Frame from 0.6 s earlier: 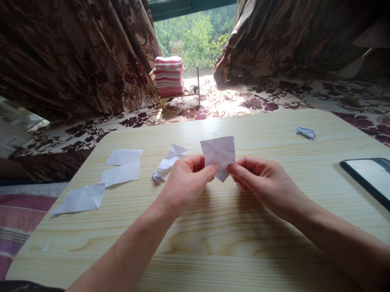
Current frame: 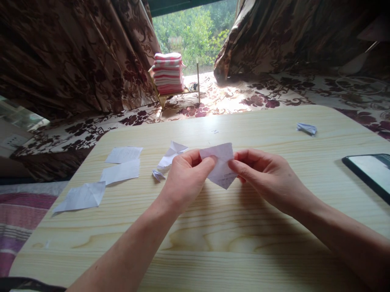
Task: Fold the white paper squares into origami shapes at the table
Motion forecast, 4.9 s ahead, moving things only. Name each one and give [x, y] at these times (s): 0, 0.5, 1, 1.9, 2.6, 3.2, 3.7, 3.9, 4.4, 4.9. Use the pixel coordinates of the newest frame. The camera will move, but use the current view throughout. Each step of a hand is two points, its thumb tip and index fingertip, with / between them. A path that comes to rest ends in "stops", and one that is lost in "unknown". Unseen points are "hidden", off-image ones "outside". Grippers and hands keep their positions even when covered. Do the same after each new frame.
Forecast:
partly folded white origami paper: [221, 164] [219, 176] [216, 175] [218, 178] [219, 182] [221, 181] [220, 181] [220, 181] [220, 182] [218, 178]
left hand: [219, 158]/[222, 162] [208, 168]/[213, 174] [208, 168]/[212, 176] [215, 166]/[217, 175] [217, 172]/[220, 178] [217, 171]/[219, 179] [215, 173]/[219, 181] [216, 172]/[218, 180] [216, 173]/[218, 180] [212, 172]/[219, 174]
right hand: [225, 166]/[225, 167] [234, 171]/[225, 166] [229, 191]/[216, 183] [236, 191]/[231, 190] [239, 193]/[232, 192] [232, 189]/[231, 188] [232, 188]/[232, 189] [231, 189]/[230, 188] [231, 190]/[227, 186] [235, 192]/[227, 187]

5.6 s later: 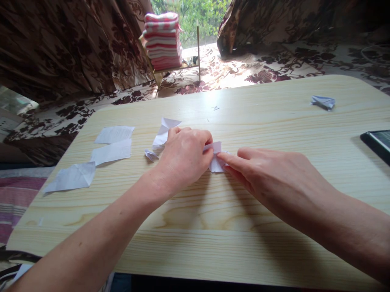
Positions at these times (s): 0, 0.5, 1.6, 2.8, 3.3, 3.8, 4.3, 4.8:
partly folded white origami paper: [216, 157] [218, 161] [202, 105] [202, 133] [202, 127] [200, 133] [201, 135] [204, 136]
left hand: [208, 148]/[209, 153] [212, 149]/[212, 154] [198, 98]/[198, 104] [204, 125]/[212, 124] [201, 121]/[210, 131] [201, 123]/[213, 120] [201, 132]/[214, 129] [211, 135]/[219, 133]
right hand: [236, 171]/[224, 167] [234, 172]/[231, 174] [206, 116]/[216, 137] [212, 132]/[216, 144] [208, 132]/[211, 140] [212, 131]/[219, 127] [217, 134]/[206, 125] [219, 134]/[209, 126]

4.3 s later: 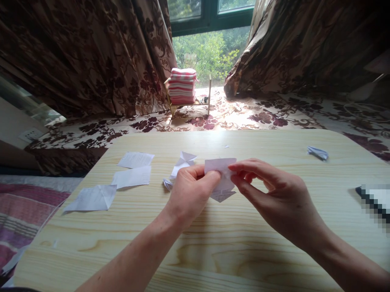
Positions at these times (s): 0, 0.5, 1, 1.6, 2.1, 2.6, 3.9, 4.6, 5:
partly folded white origami paper: [222, 178] [225, 178] [225, 175] [226, 181] [227, 184] [229, 179] [228, 180] [228, 176] [230, 177]
left hand: [222, 174]/[233, 173] [231, 179]/[237, 178] [225, 175]/[229, 175] [228, 180]/[231, 176] [226, 180]/[234, 177] [218, 175]/[218, 165] [223, 177]/[233, 173] [220, 178]/[231, 173] [222, 177]/[230, 176]
right hand: [235, 178]/[228, 171] [237, 178]/[229, 171] [240, 178]/[238, 175] [239, 181]/[231, 174] [239, 180]/[231, 178] [242, 178]/[239, 173] [239, 180]/[231, 175] stops

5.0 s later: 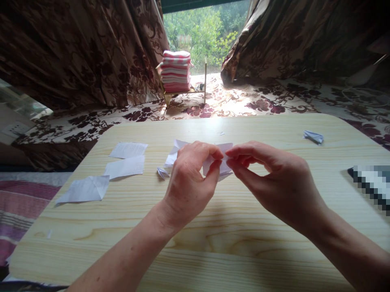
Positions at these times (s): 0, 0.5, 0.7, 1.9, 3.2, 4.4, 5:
partly folded white origami paper: [222, 161] [223, 163] [222, 165] [223, 164] [219, 159] [221, 165] [219, 170]
left hand: [215, 162]/[223, 160] [215, 160]/[222, 159] [216, 161]/[221, 156] [223, 161]/[227, 174] [225, 161]/[231, 158] [224, 159]/[232, 164] [225, 163]/[229, 171]
right hand: [234, 163]/[226, 159] [233, 162]/[226, 158] [233, 162]/[226, 163] [235, 160]/[227, 166] [228, 160]/[225, 165] [230, 166]/[228, 173] [231, 164]/[226, 164]

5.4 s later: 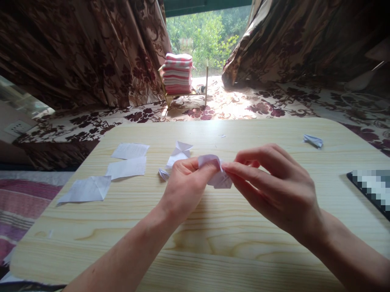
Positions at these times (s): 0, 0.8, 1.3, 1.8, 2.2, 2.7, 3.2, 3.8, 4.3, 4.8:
partly folded white origami paper: [218, 172] [223, 173] [226, 170] [221, 175] [221, 175] [223, 174] [229, 163] [228, 163] [230, 160] [231, 165]
left hand: [222, 161]/[229, 174] [229, 172]/[244, 162] [227, 164]/[230, 173] [225, 166]/[225, 178] [231, 171]/[235, 174] [224, 165]/[226, 168] [209, 152]/[216, 154] [217, 157]/[220, 161] [221, 161]/[220, 155] [222, 162]/[224, 159]
right hand: [236, 173]/[218, 173] [244, 172]/[240, 162] [239, 165]/[235, 172] [236, 169]/[229, 169] [232, 165]/[230, 170] [230, 162]/[229, 178] [233, 152]/[234, 173] [233, 152]/[234, 173] [231, 155]/[233, 170] [231, 156]/[233, 171]

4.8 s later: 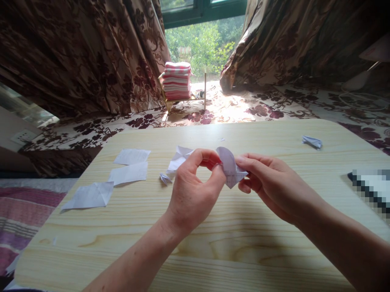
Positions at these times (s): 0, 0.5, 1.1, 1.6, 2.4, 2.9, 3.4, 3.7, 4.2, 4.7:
partly folded white origami paper: [230, 168] [228, 167] [230, 173] [231, 166] [231, 169] [224, 171] [223, 181] stops
left hand: [221, 166]/[223, 163] [221, 161]/[218, 158] [224, 166]/[220, 165] [226, 166]/[218, 163] [230, 166]/[224, 162] [217, 174]/[214, 169] [210, 184]/[216, 186] [214, 187]/[215, 187] [214, 186]/[216, 186] [212, 185]/[217, 182]
right hand: [230, 159]/[233, 174] [230, 161]/[234, 176] [228, 164]/[235, 178] [230, 157]/[233, 171] [231, 160]/[235, 174] [231, 162]/[231, 169] [222, 173]/[218, 178] [222, 175]/[221, 180] [222, 174]/[221, 178] [223, 174]/[221, 177]

